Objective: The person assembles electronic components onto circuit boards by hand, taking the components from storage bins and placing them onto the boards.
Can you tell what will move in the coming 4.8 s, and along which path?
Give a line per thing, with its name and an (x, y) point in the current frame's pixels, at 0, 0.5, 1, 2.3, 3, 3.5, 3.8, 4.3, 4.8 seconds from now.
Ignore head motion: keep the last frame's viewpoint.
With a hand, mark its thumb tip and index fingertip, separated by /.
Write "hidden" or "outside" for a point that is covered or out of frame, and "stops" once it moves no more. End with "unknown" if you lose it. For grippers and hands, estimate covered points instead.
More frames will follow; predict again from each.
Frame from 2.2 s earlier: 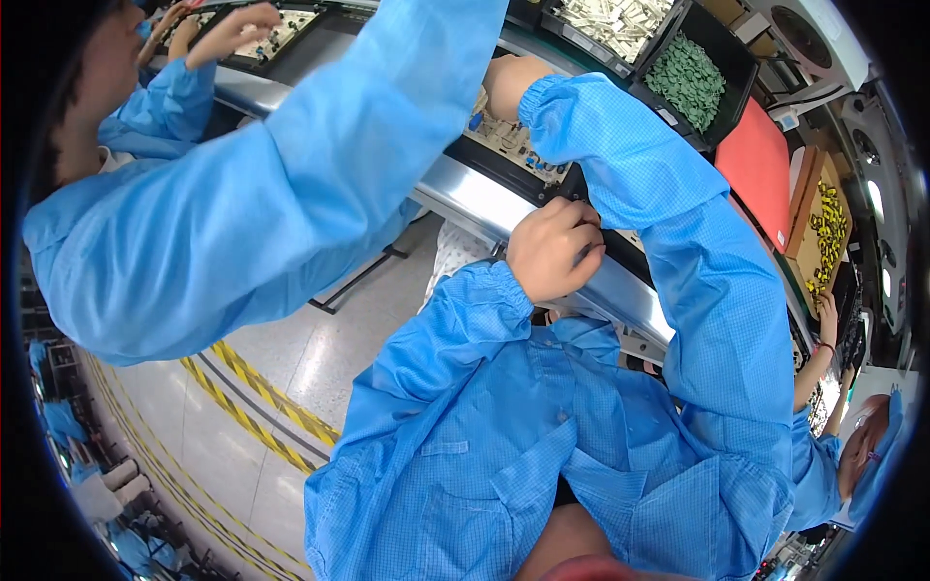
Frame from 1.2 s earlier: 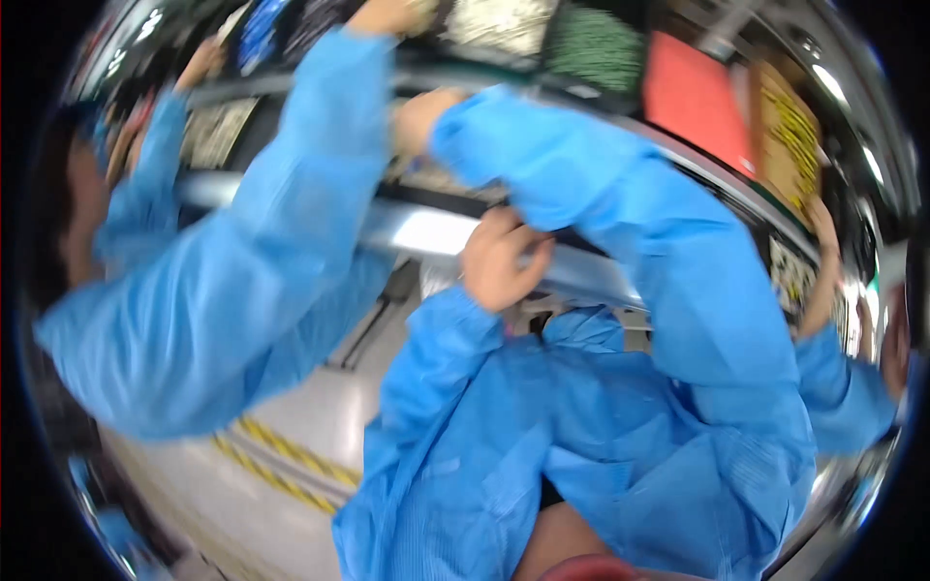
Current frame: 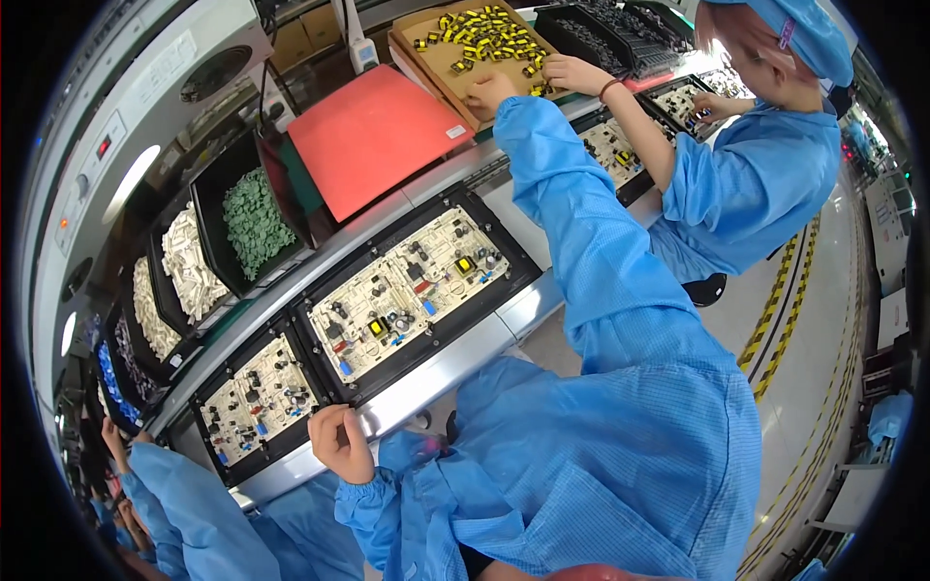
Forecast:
yellow and black transformer: hidden (440, 151) (468, 186) (312, 354) (330, 363) stops
left hand: (347, 415)/(350, 417) (339, 422)/(343, 421) (340, 425)/(344, 424) (398, 472)/(395, 470) (386, 473)/(381, 470) (374, 471)/(370, 467) (305, 376)/(296, 363) (206, 273)/(201, 273) (222, 355)/(206, 347)
right hand: (461, 89)/(464, 92) (440, 140)/(431, 141) (480, 177)/(453, 169) (319, 352)/(305, 363) (333, 351)/(318, 357) (332, 347)/(318, 354) (354, 296)/(331, 307) (323, 196)/(310, 190) (281, 196)/(281, 194)

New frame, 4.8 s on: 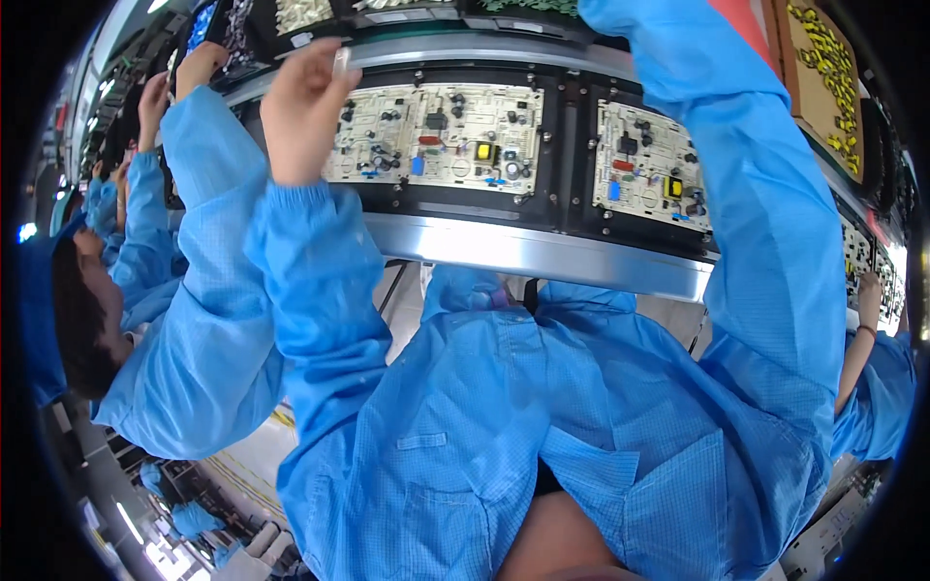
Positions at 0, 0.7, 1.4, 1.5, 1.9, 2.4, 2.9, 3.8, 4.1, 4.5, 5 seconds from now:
small white plastic connector: (341, 61) (343, 186) (328, 206) (328, 204) (327, 198) (323, 194) (287, 138) hidden hidden hidden hidden
left hand: (356, 71)/(339, 53) (344, 201)/(342, 185) (329, 211)/(320, 204) (328, 210)/(319, 203) (327, 203)/(316, 199) (326, 200)/(315, 196) (288, 148)/(285, 144) (320, 118)/(315, 111) (321, 119)/(313, 120) (316, 113)/(310, 113) (308, 106)/(305, 104)
right hand: outside outside (332, 141)/(328, 140) (330, 141)/(327, 136) (325, 145)/(327, 125) (323, 146)/(323, 125) (298, 110)/(299, 89) (696, 48)/outside (692, 54)/(680, 6) (790, 36)/(793, 16) (808, 112)/(813, 114)

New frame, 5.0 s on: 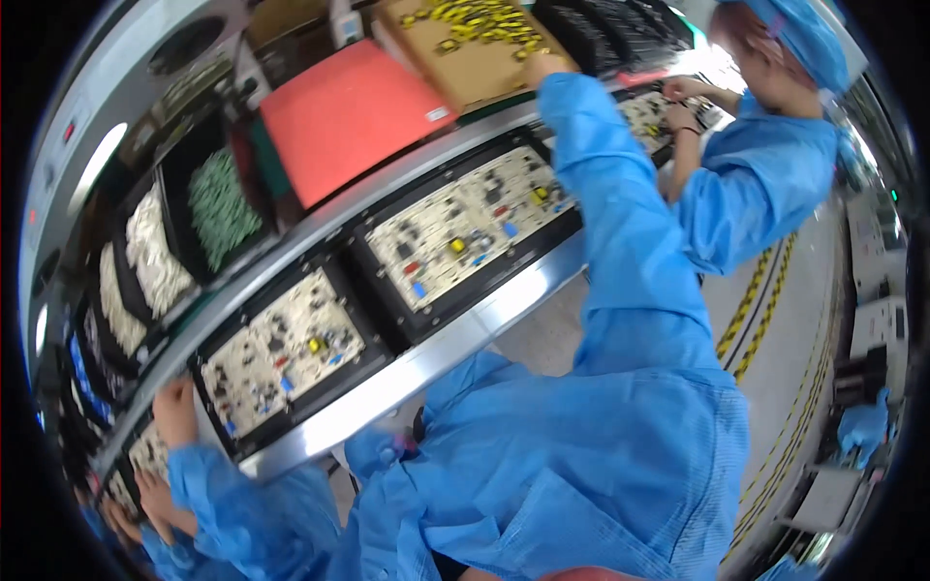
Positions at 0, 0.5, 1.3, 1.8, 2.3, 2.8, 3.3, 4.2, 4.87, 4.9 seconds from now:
yellow and black transformer: hidden hidden (442, 118) (507, 178) (635, 169) (633, 168) (633, 165) (349, 265) (330, 300) (329, 299)
left hand: (184, 393)/(182, 391) (252, 449)/(250, 450) (292, 444)/(282, 423) (386, 497)/(377, 486) (391, 489)/(393, 484) (367, 450)/(367, 451) (373, 450)/(370, 441) (354, 487)/(351, 480) (340, 498)/(336, 491) (340, 498)/(335, 491)
right hand: (513, 72)/(521, 68) (494, 70)/(503, 65) (460, 158)/(461, 125) (542, 231)/(529, 171) (684, 199)/(656, 158) (678, 200)/(657, 161) (664, 191)/(659, 161) (350, 287)/(326, 286) (328, 322)/(301, 316) (326, 324)/(300, 318)

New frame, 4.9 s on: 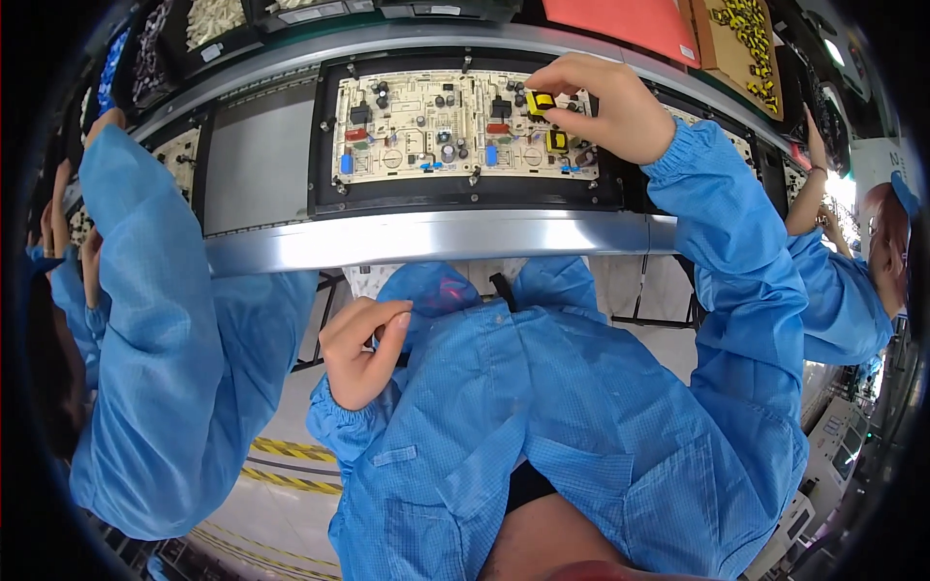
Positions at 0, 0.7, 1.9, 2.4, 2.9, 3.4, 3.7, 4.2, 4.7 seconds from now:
yellow and black transformer: (541, 102) (424, 131) (435, 137) (434, 132) (443, 134) (465, 138) stops
left hand: (403, 317)/(403, 305) (382, 333)/(384, 322) (367, 338)/(367, 329) (365, 339)/(365, 329) (364, 335)/(365, 325) (360, 353)/(360, 345) (340, 398)/(338, 383) (252, 276)/(269, 233) (746, 4)/(772, 2)
right hand: (552, 116)/(530, 89) (437, 131)/(406, 128) (435, 124)/(414, 133) (435, 121)/(417, 130) (450, 119)/(419, 132) (426, 312)/(405, 302) (415, 478)/(391, 460) (546, 498)/(507, 481) (601, 539)/(559, 536)

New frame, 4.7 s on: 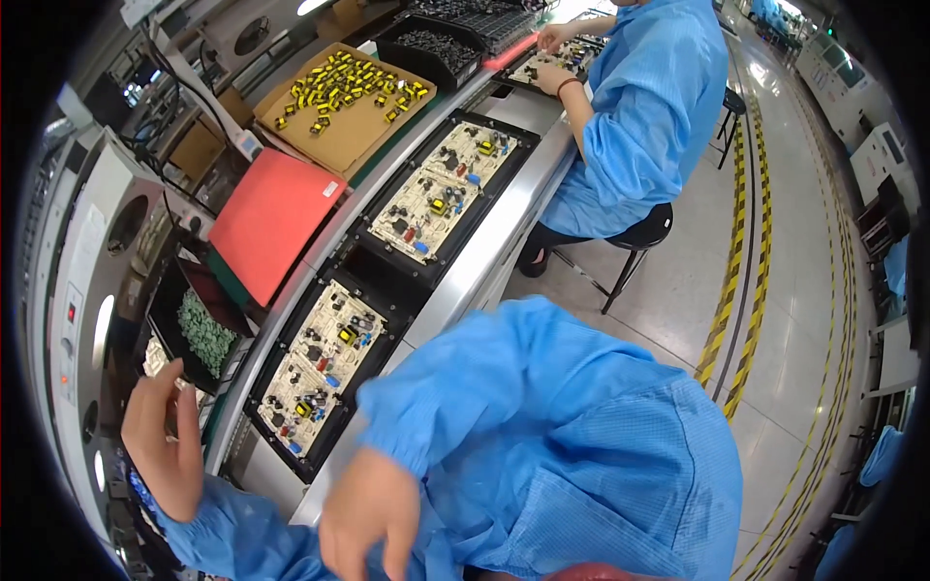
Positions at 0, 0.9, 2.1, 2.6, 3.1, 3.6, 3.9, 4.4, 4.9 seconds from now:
left hand: (194, 401)/(188, 382) (301, 456)/(287, 454) (241, 503)/(238, 501) (199, 492)/(199, 491) (189, 460)/(190, 455) (180, 475)/(176, 470) (172, 463)/(167, 458) (213, 484)/(203, 478) (288, 490)/(278, 485)
right hand: (403, 580)/outside (404, 343)/(381, 329) (392, 355)/(382, 345) (392, 355)/(384, 352) (392, 361)/(384, 359) (386, 362)/(378, 360) (381, 367)/(377, 365) (361, 361)/(359, 357) (362, 363)/(346, 346)

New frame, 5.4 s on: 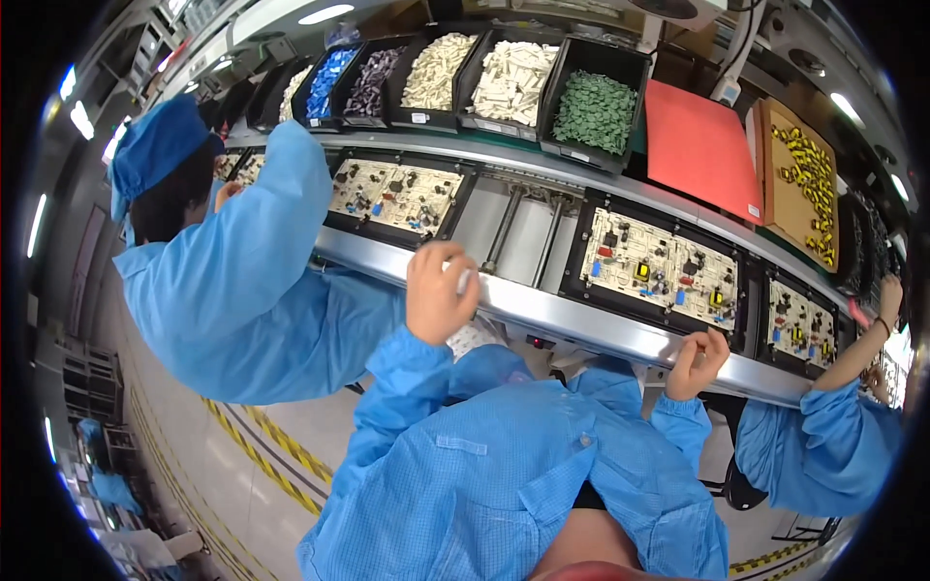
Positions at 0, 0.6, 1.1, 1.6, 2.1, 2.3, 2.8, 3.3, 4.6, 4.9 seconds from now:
small white plastic connector: hidden hidden hidden hidden (440, 305) (412, 267) (388, 177) hidden hidden hidden
left hand: (470, 274)/(469, 264) (438, 106)/(434, 103) (476, 96)/(476, 93) (494, 109)/(487, 104) (437, 311)/(434, 302) (408, 269)/(401, 269) (387, 183)/(384, 180) (393, 180)/(386, 180) (398, 184)/(394, 185) (386, 162)/(382, 165)
right hand: (691, 341)/(709, 327) (688, 345)/(698, 334) (678, 342)/(685, 331) (688, 204)/(685, 191) (606, 123)/(594, 110) (603, 114)/(599, 107) (592, 98)/(597, 97) (590, 100)/(595, 98) (578, 98)/(579, 94) (492, 107)/(488, 102)

